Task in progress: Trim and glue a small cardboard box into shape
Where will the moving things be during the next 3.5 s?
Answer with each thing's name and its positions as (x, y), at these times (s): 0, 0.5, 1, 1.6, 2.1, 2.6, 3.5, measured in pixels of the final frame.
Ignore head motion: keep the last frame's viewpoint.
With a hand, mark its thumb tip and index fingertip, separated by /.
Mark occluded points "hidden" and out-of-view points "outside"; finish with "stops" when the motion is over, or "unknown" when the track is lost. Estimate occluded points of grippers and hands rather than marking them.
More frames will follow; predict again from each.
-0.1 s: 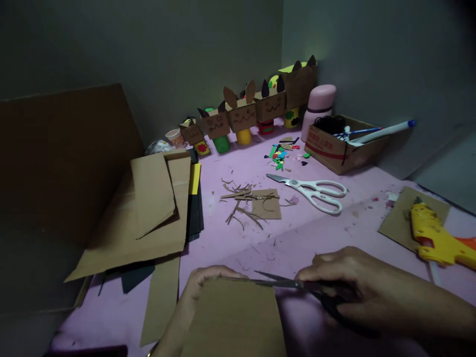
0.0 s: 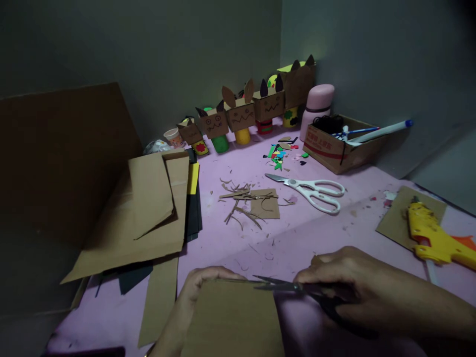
small cardboard box: (234, 320) (235, 318) (236, 320) (241, 323) (244, 324) (243, 325) (238, 318)
black-handled scissors: (305, 289) (304, 290) (304, 290) (303, 294) (302, 294) (300, 295) (298, 270)
left hand: (238, 292)/(242, 282) (242, 298)/(245, 282) (240, 297)/(244, 283) (241, 299)/(250, 287) (242, 304)/(245, 288) (246, 304)/(250, 291) (238, 301)/(243, 278)
right hand: (332, 310)/(302, 308) (330, 310)/(307, 310) (338, 306)/(304, 309) (340, 309)/(311, 315) (337, 310)/(299, 312) (336, 310)/(302, 315) (304, 295)/(286, 282)

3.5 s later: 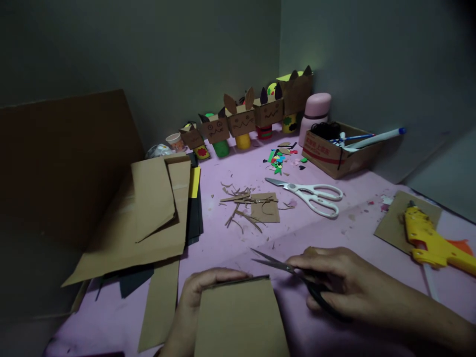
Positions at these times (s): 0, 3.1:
small cardboard box: (241, 319) (249, 333)
black-handled scissors: (299, 273) (304, 305)
left hand: (241, 302)/(246, 281) (252, 309)/(247, 305)
right hand: (305, 298)/(287, 285) (346, 322)/(321, 338)

